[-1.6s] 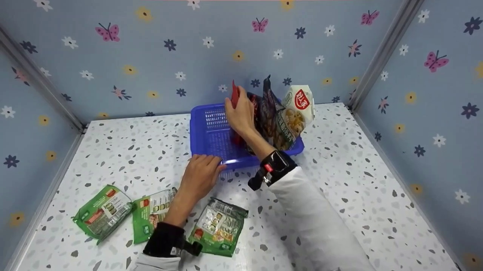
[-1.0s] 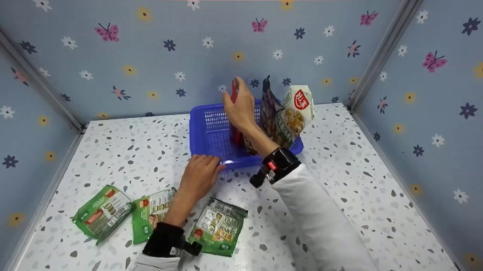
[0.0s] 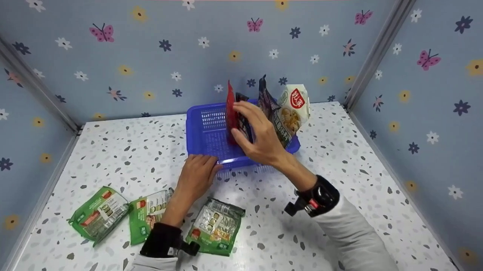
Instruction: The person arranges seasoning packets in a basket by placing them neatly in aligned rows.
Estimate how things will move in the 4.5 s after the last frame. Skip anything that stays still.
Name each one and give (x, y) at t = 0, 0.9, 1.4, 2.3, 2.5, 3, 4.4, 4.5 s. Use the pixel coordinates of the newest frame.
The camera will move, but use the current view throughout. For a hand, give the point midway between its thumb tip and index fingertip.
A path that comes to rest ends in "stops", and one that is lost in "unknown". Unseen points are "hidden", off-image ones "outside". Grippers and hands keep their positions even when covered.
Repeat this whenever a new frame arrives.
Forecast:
green and yellow seasoning packet: (217, 227) (217, 227) (217, 227) (218, 228) (218, 227) (216, 231) (230, 170) (230, 164)
left hand: (215, 161) (215, 161) (220, 163) (224, 210) (223, 209) (222, 210) (213, 148) (211, 143)
right hand: (228, 115) (243, 154) (243, 154) (243, 154) (243, 154) (243, 155) (245, 145) (249, 143)

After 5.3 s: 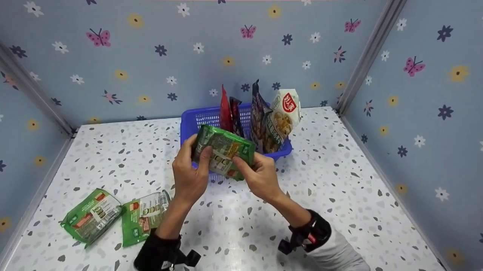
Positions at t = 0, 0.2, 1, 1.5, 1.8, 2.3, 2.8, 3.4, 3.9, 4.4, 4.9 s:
green and yellow seasoning packet: (224, 153) (225, 153) (237, 174) (240, 179) (240, 178) (233, 154) (215, 138) (233, 145) (235, 146) (244, 141) (266, 127)
left hand: (201, 138) (203, 139) (226, 170) (229, 178) (229, 177) (220, 157) (202, 143) (221, 152) (228, 157) (238, 160) (209, 156)
right hand: (227, 154) (230, 152) (243, 168) (244, 174) (244, 171) (251, 140) (240, 144) (224, 149) (232, 147) (243, 142) (266, 128)

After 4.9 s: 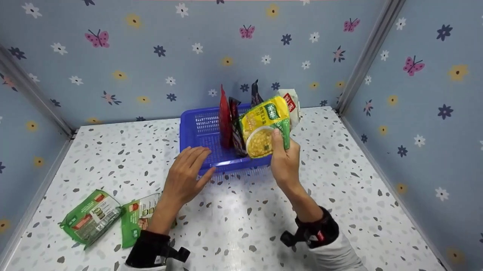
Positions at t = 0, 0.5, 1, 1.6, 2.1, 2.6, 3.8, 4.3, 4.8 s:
green and yellow seasoning packet: (265, 127) (269, 126) (262, 127) (228, 132) (220, 138) (220, 142) stops
left hand: (208, 157) (205, 163) (207, 165) stops
right hand: (265, 128) (269, 126) (262, 127) (224, 128) (214, 136) (218, 142) stops

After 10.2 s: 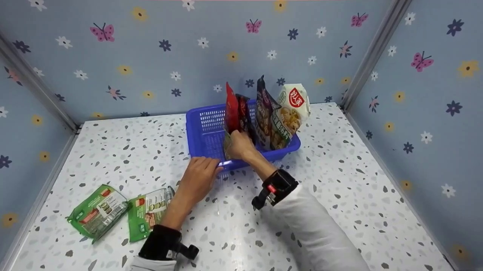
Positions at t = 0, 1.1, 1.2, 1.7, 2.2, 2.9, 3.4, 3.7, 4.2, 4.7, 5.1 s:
right hand: (226, 143) (226, 136) (224, 136) (225, 139) (228, 142) (227, 141) (221, 137) (217, 137) (216, 140) (226, 145) (227, 145)

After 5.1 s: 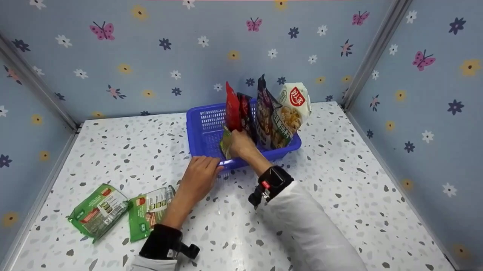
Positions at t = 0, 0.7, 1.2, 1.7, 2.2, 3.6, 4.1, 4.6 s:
right hand: (227, 144) (227, 144) (226, 143) (226, 136) (222, 135) (222, 137) (229, 138) (225, 143)

